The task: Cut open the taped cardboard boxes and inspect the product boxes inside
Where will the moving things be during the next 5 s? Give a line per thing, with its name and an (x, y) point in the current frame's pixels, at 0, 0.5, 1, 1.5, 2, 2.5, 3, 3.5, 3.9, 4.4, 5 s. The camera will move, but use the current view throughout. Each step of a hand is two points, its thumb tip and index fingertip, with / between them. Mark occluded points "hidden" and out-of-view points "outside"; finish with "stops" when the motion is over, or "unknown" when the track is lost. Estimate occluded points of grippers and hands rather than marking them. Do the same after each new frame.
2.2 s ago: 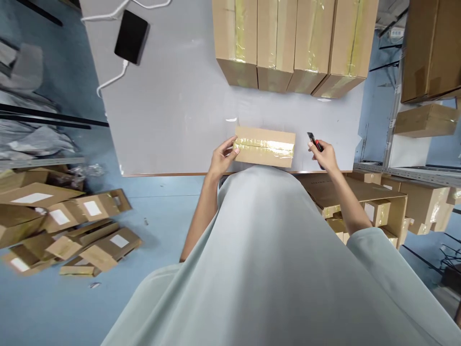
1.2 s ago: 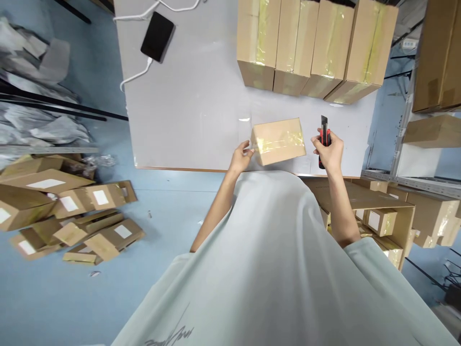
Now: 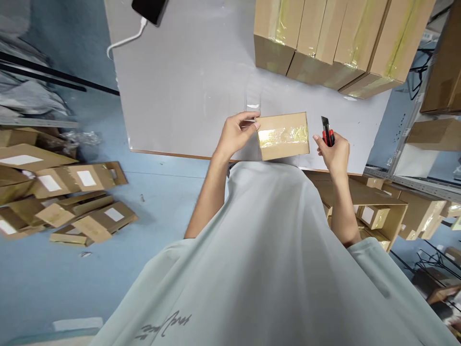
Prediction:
red and black utility knife: (328, 135) (267, 139) (263, 142) (263, 152) (274, 158) (319, 148) (317, 135) (314, 136) (315, 136) (314, 144) (330, 140)
left hand: (262, 124)/(259, 115) (262, 126)/(262, 119) (261, 126)/(262, 121) (261, 128)/(263, 123) (261, 125)/(261, 120) (311, 147)/(307, 129) (311, 142)/(305, 125) (311, 143)/(308, 129) (313, 143)/(311, 134) (311, 143)/(310, 134) (297, 139)/(294, 120)
right hand: (314, 133)/(319, 139) (269, 146)/(266, 146) (266, 148)/(266, 149) (262, 154)/(262, 157) (274, 164)/(275, 163) (316, 153)/(311, 151) (314, 139)/(311, 138) (312, 143)/(313, 141) (314, 146)/(314, 146) (315, 153)/(313, 155) (325, 144)/(328, 141)

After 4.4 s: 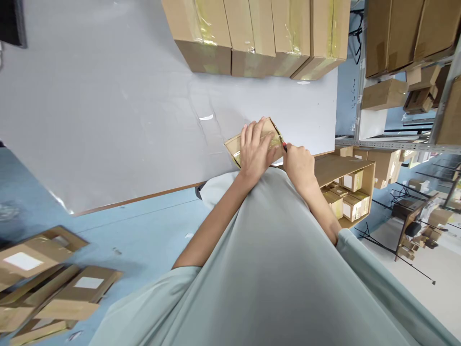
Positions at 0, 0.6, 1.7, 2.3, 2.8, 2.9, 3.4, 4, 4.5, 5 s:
small taped cardboard box: (254, 144) (273, 147) (233, 153) (189, 156) (180, 170) (189, 165) (210, 159) (214, 147) (219, 151) (217, 156)
red and black utility knife: (285, 145) (298, 131) (289, 143) stops
left hand: (281, 144)/(277, 133) (267, 144)/(257, 124) (190, 157)/(175, 148) (176, 149)/(179, 144) (193, 168)/(191, 172) (195, 170)/(193, 169) (202, 176)/(195, 162) (203, 176)/(198, 162) (222, 160)/(224, 154) (191, 165)/(186, 151)
right hand: (288, 151)/(287, 152) (294, 135)/(297, 131) (258, 142)/(257, 140) (261, 143)/(262, 142) (258, 146)/(260, 138) (252, 146)/(251, 134) (243, 139)/(233, 128) (233, 102)/(226, 103) (239, 152)/(234, 146) (255, 158)/(256, 145)

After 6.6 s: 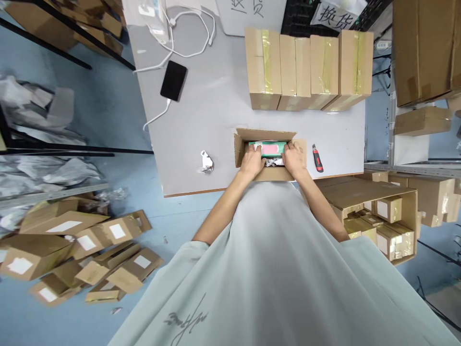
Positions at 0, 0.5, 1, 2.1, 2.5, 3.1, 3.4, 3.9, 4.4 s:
green and pink product box: (269, 149) (266, 150) (273, 146) (265, 112) (270, 107) (218, 121) (175, 126) (151, 128) (169, 142)
left hand: (263, 160)/(261, 148) (259, 158)/(252, 148) (259, 164)/(254, 144) (246, 147)/(263, 144) (255, 143)/(258, 123) (211, 158)/(234, 135) (189, 161)/(203, 132) (178, 159)/(196, 141) (187, 163)/(201, 143)
right hand: (284, 152)/(284, 149) (281, 152)/(281, 149) (288, 144)/(284, 139) (301, 36)/(276, 13) (283, 46)/(286, 21) (260, 43)/(262, 22) (209, 61)/(232, 45) (190, 69)/(221, 43) (203, 87)/(240, 66)

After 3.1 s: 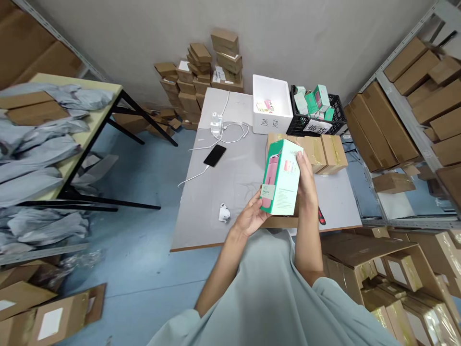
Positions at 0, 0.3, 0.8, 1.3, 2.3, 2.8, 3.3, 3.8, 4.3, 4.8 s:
green and pink product box: (281, 178) (271, 179) (258, 181) (268, 186) (265, 188) (259, 188) (263, 189) (263, 186) (255, 203) (265, 218)
left hand: (264, 199)/(270, 187) (252, 201)/(253, 186) (238, 202)/(244, 191) (245, 203)/(248, 192) (240, 203)/(245, 193) unknown
right hand: (297, 150)/(291, 140) (276, 156)/(280, 148) (267, 158)/(272, 147) (272, 165)/(281, 155) (270, 168)/(276, 163) (273, 171)/(275, 156) (276, 175)/(280, 159) (272, 176)/(281, 159) (247, 226)/(256, 208) (256, 241)/(268, 233)

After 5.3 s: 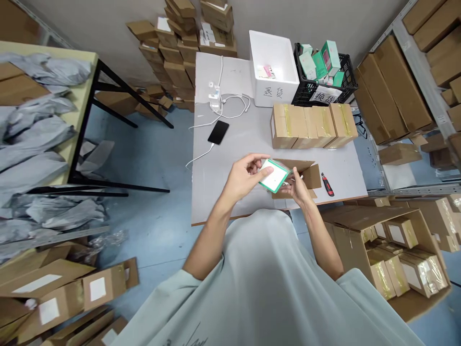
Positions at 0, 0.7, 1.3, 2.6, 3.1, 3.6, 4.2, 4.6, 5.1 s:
green and pink product box: (274, 177) (278, 186) (287, 187) (343, 72) stops
crumpled white paper wad: (233, 187) (233, 187) (233, 187) (233, 187) (233, 187) (233, 187) (235, 188) (263, 176) (288, 175)
left hand: (275, 170)/(271, 160) (275, 177)/(273, 169) (289, 189)/(283, 187) (369, 74)/(363, 75) (310, 152)/(306, 156) (251, 171)/(247, 170) (241, 195)/(238, 185) (269, 183)/(261, 167) (286, 181)/(276, 165)
right hand: (291, 164)/(285, 175) (289, 168)/(276, 173) (309, 173)/(310, 167) (363, 79)/(357, 82) (330, 157)/(321, 163) (315, 180)/(311, 179) (311, 186)/(314, 185) stops

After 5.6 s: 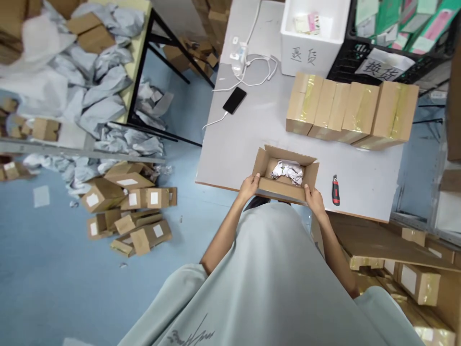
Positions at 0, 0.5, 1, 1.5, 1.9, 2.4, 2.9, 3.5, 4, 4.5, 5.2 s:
small taped cardboard box: (285, 175) (227, 185) (94, 244) outside outside outside hidden hidden hidden hidden hidden
crumpled white paper wad: (281, 170) (233, 180) (112, 234) (24, 277) outside outside hidden hidden hidden hidden hidden
left hand: (259, 174)/(260, 184) (217, 192)/(220, 205) (110, 257)/(125, 262) (37, 299)/(64, 290) outside unknown
right hand: (303, 184)/(302, 188) (267, 176)/(273, 179) (152, 206)/(180, 195) (46, 241)/(93, 225) outside/(6, 236) outside outside outside/(19, 255) (113, 268)/(118, 265) (188, 243)/(193, 243) (205, 237)/(209, 235)

